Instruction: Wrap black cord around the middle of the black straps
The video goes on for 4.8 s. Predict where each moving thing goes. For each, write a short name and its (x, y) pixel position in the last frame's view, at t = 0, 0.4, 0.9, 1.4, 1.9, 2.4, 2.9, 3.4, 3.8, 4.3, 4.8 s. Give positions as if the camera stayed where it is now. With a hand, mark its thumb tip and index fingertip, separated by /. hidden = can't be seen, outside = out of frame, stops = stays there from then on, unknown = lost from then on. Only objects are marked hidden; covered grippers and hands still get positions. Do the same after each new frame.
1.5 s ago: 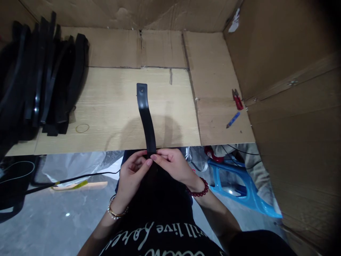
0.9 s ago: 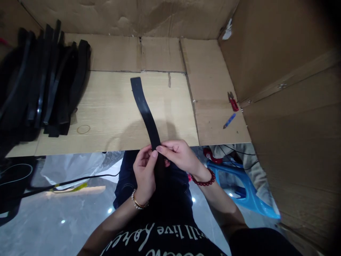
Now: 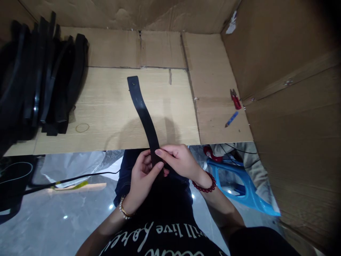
long curved black strap: (153, 142) (155, 141) (157, 137) (161, 138) (162, 137) (166, 138) (167, 138) (169, 138) (167, 140) (168, 138) (171, 132)
left hand: (161, 161)/(156, 152) (162, 163)/(166, 160) (159, 157)/(166, 155) (162, 155)/(168, 162) (157, 156)/(167, 164) (161, 160)/(168, 168) (166, 158)/(169, 167) (159, 159)/(171, 179) (163, 163)/(160, 156) (160, 157)/(161, 163) (157, 153)/(165, 162)
right hand: (154, 150)/(159, 163) (157, 149)/(159, 161) (160, 149)/(161, 158) (161, 154)/(159, 160) (163, 149)/(161, 157) (166, 153)/(164, 160) (170, 154)/(171, 169) (169, 160)/(159, 164) (160, 149)/(163, 156) (166, 150)/(159, 156) (166, 153)/(153, 152)

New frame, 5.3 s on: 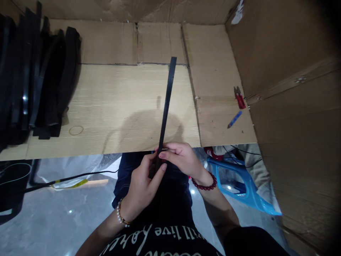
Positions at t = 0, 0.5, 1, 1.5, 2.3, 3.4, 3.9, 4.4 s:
long curved black strap: (163, 135) (157, 138) (159, 140) (161, 141) (160, 142) (159, 140) (162, 137) (162, 136)
left hand: (164, 169)/(161, 157) (160, 165)/(159, 159) (160, 164)/(155, 154) (162, 164)/(158, 155) (158, 170)/(159, 164) (153, 159)/(164, 163) (150, 156)/(165, 169) (163, 164)/(159, 153)
right hand: (157, 155)/(151, 152) (158, 153)/(162, 162) (160, 151)/(166, 164) (163, 154)/(169, 162) (163, 160)/(150, 159) (156, 151)/(163, 165) (158, 157)/(150, 158) (154, 151)/(153, 154)

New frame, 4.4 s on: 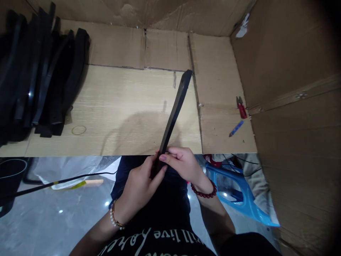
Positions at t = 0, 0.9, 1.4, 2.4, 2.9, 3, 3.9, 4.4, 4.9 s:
long curved black strap: (165, 141) (165, 146) (168, 144) (160, 141) (161, 142) (161, 142) (163, 144) (160, 146) (162, 143)
left hand: (165, 170)/(161, 158) (156, 169)/(167, 181) (166, 169)/(163, 162) (155, 158)/(163, 172) (164, 166)/(162, 165) (164, 165)/(163, 166) (158, 161)/(161, 159) (152, 165)/(152, 164) (155, 159)/(159, 161)
right hand: (157, 156)/(155, 159) (162, 166)/(153, 165) (162, 155)/(162, 160) (160, 157)/(152, 157) (159, 151)/(161, 160) (160, 151)/(165, 162) (160, 153)/(156, 158) (156, 158)/(165, 168) (159, 159)/(152, 161)

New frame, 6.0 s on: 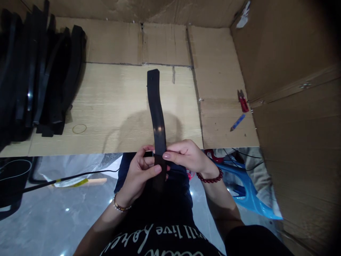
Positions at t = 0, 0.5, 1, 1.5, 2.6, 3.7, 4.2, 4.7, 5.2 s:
long curved black strap: (159, 142) (163, 140) (159, 140) (160, 137) (160, 144) (161, 142) (159, 139) (158, 136) (158, 118)
left hand: (162, 166)/(155, 150) (157, 155)/(163, 157) (158, 163)/(156, 159) (156, 160)/(160, 169) (156, 171)/(162, 168) (154, 166)/(159, 156) (154, 155)/(162, 157) (154, 150)/(159, 160) (146, 131)/(155, 148)
right hand: (162, 159)/(167, 168) (158, 151)/(160, 159) (153, 157)/(154, 164) (158, 162)/(154, 163) (161, 162)/(161, 167) (157, 158)/(152, 160) (157, 148)/(157, 154) (156, 145)/(154, 151) (155, 124)/(153, 134)

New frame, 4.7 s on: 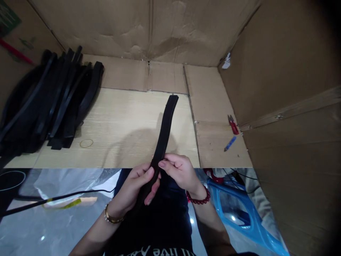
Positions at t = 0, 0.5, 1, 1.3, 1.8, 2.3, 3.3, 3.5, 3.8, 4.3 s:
long curved black strap: (159, 154) (160, 139) (167, 131) (173, 126) (159, 128) (156, 131) (158, 131) (155, 132) (155, 133) (158, 135)
left hand: (155, 167)/(159, 177) (149, 149)/(156, 165) (161, 151)/(158, 137) (170, 143)/(162, 134) (152, 137)/(152, 139) (147, 140)/(149, 137) (156, 146)/(160, 147) (156, 143)/(155, 145) (152, 141)/(154, 144) (152, 140)/(158, 155)
right hand: (157, 163)/(155, 168) (158, 144)/(155, 153) (165, 137)/(159, 136) (172, 135)/(163, 137) (158, 132)/(154, 128) (161, 136)/(156, 140) (154, 137)/(151, 145) (152, 137)/(149, 143) (154, 138)/(149, 147) (156, 140)/(151, 145)

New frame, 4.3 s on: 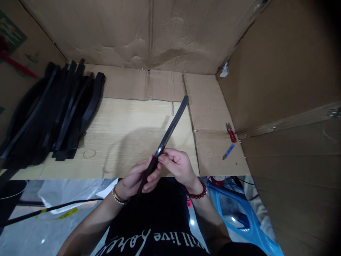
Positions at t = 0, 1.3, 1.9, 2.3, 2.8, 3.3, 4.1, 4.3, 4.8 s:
left hand: (154, 155)/(160, 170) (152, 152)/(157, 169) (156, 163)/(158, 168) (151, 160)/(148, 175) (156, 160)/(155, 162) (151, 159)/(153, 172) (159, 160)/(156, 167) (156, 163)/(155, 175) (146, 153)/(152, 176)
right hand: (158, 156)/(153, 160) (156, 152)/(156, 158) (157, 159)/(151, 163) (156, 158)/(151, 158) (158, 154)/(159, 161) (157, 159)/(150, 153) (158, 152)/(155, 158) (160, 158)/(158, 165) (157, 154)/(161, 164)

